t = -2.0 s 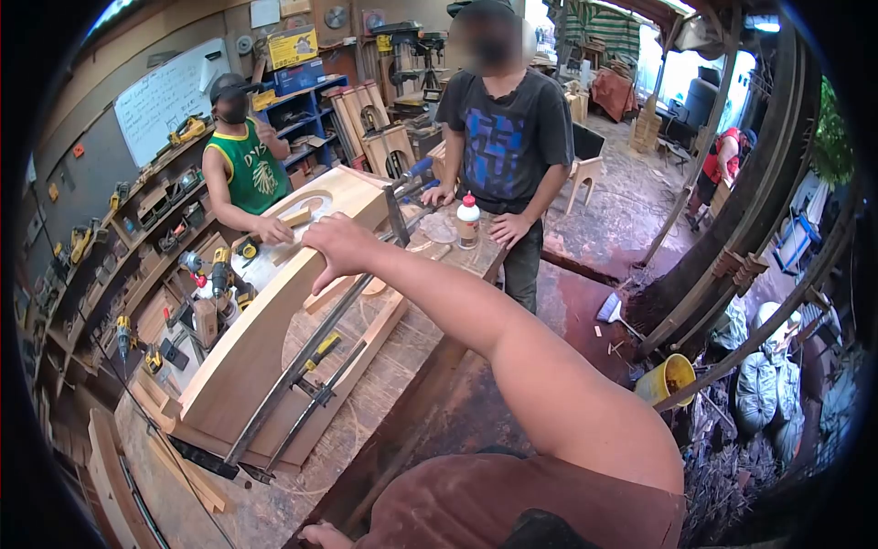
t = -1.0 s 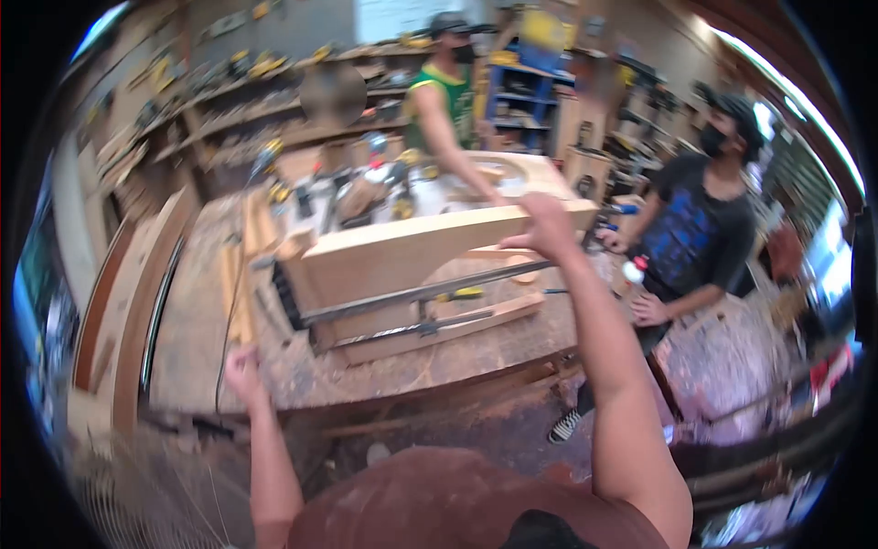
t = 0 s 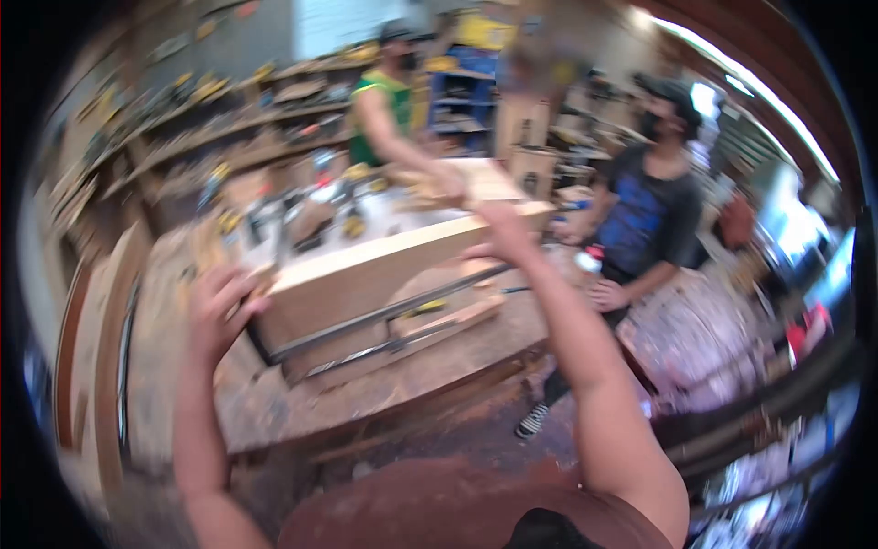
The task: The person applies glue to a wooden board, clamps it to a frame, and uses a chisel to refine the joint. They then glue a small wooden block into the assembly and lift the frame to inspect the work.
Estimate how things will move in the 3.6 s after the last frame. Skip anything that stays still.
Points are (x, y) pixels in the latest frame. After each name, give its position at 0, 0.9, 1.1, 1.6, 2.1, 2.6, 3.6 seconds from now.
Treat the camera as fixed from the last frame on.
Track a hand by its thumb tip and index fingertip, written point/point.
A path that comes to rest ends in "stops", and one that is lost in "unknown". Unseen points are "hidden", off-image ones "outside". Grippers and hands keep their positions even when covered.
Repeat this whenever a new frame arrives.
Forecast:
arched wooden frame: (381, 277) (389, 271) (403, 262) (399, 267) (402, 259) (393, 268) (405, 288)
long bar clamp with blue handle: (405, 305) (405, 305) (405, 305) (405, 305) (419, 309) (444, 310) (449, 320)
left hand: (264, 304)/(250, 282) (278, 293)/(267, 275) (277, 291)/(266, 273) (263, 288)/(239, 280) (278, 283)/(253, 269) (283, 297)/(249, 291) (298, 335)/(256, 316)
right hand: (464, 253)/(476, 215) (472, 212)/(493, 145) (499, 271)/(507, 233) (558, 365)/(557, 331) (564, 213)/(562, 194) (562, 206)/(567, 203) (577, 222)/(573, 222)

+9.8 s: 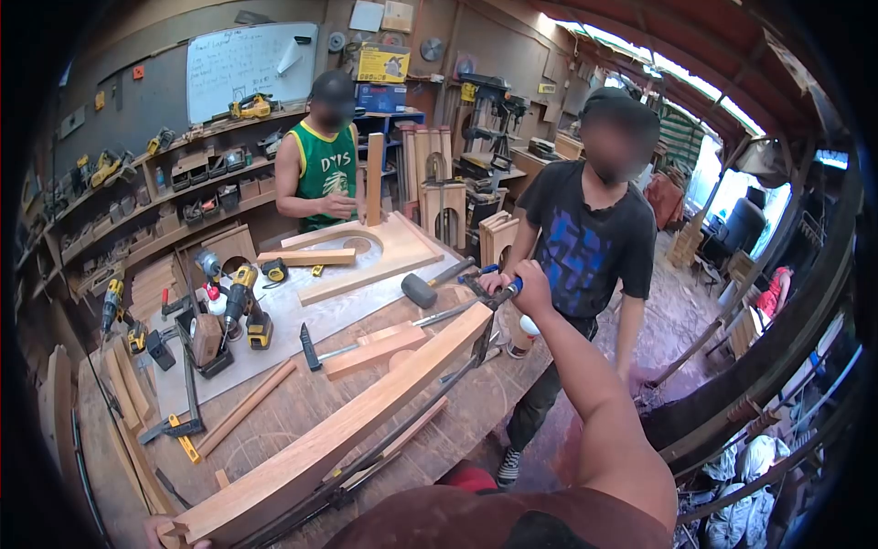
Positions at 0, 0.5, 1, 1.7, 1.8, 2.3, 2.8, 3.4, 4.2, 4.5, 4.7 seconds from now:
arched wooden frame: (354, 432) (356, 430) (353, 423) (309, 442) (303, 439) (327, 433) (340, 429) (330, 439) (363, 437) stops
long bar clamp with blue handle: (384, 446) (384, 445) (384, 439) (384, 435) (378, 434) (395, 420) (414, 411) (408, 420) (386, 458) stops
left hand: (206, 537)/(168, 515) (200, 538)/(166, 515) (204, 540)/(161, 505) (215, 539)/(170, 521) (211, 538)/(170, 522) (219, 548)/(177, 533) outside/(165, 539) outside (146, 516)/(151, 504) unknown

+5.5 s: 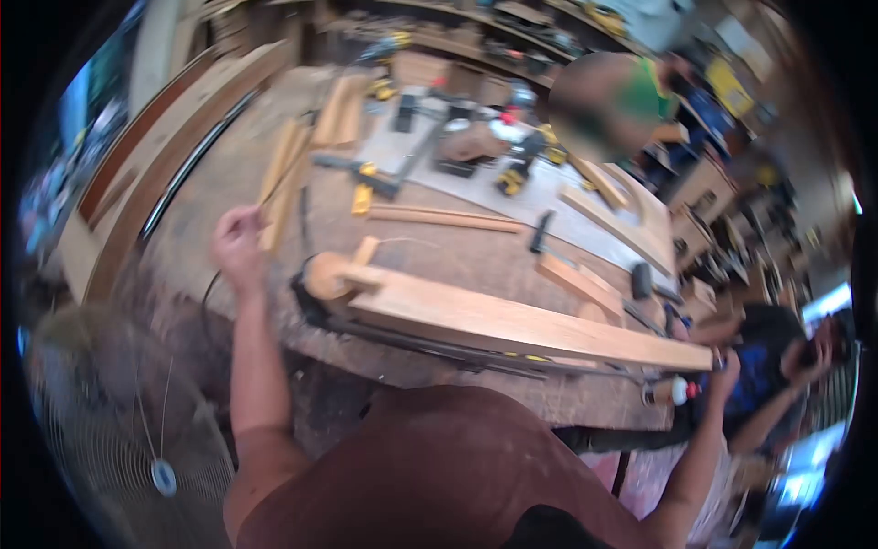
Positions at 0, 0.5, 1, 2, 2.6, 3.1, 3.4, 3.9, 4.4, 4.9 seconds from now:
arched wooden frame: (514, 329) (524, 321) (530, 314) (602, 346) (514, 325) (524, 310) (522, 314) (545, 323) (557, 312) (539, 315)
long bar clamp with blue handle: (501, 365) (528, 355) (538, 350) (535, 364) (492, 354) (526, 341) (525, 342) (542, 349) (557, 338) (546, 346)
left hand: (249, 209)/(252, 207) (336, 342)/(338, 244) (356, 309)/(324, 269) (366, 322)/(329, 248) (369, 324)/(321, 256) (384, 321)/(322, 260) (376, 332)/(326, 269) (372, 347)/(316, 282) (345, 334)/(318, 281) (343, 329)/(308, 295)
right hand: (715, 348)/(720, 353) (718, 348)/(723, 357) (717, 344)/(723, 355) (713, 366)/(718, 363) (715, 349)/(721, 355) (710, 362)/(717, 363) (717, 357)/(723, 356) (716, 371)/(715, 363) stops

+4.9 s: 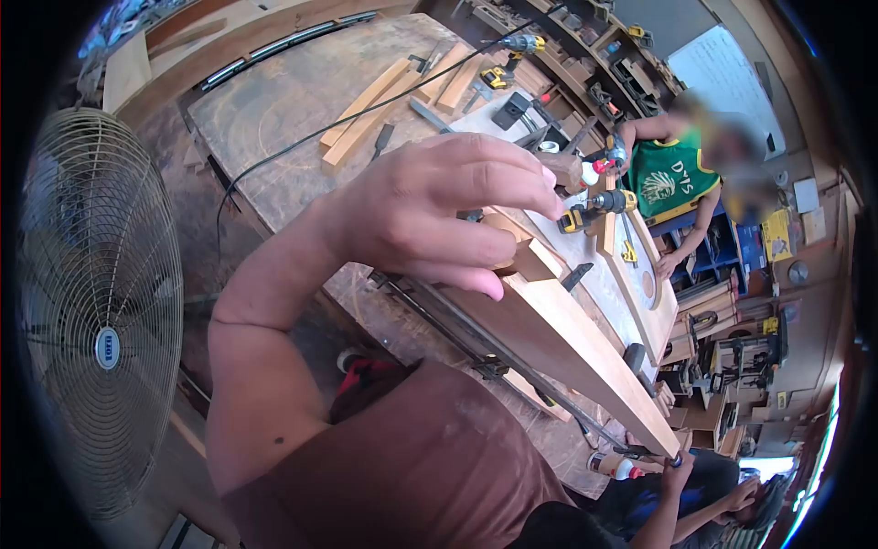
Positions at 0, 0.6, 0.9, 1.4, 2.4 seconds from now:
arched wooden frame: (569, 350) (573, 346) (560, 346) (607, 384) (564, 296)
long bar clamp with blue handle: (532, 377) (528, 370) (492, 357) (595, 414) (552, 348)
left hand: (496, 293)/(489, 244) (507, 296)/(479, 260) (507, 291)/(500, 281) (366, 164)/(379, 156) (458, 196)/(460, 172)
right hand: (666, 461)/(676, 450) (668, 456)/(677, 454) (669, 451)/(675, 450) (672, 453)/(679, 452) (508, 393)/(532, 366)

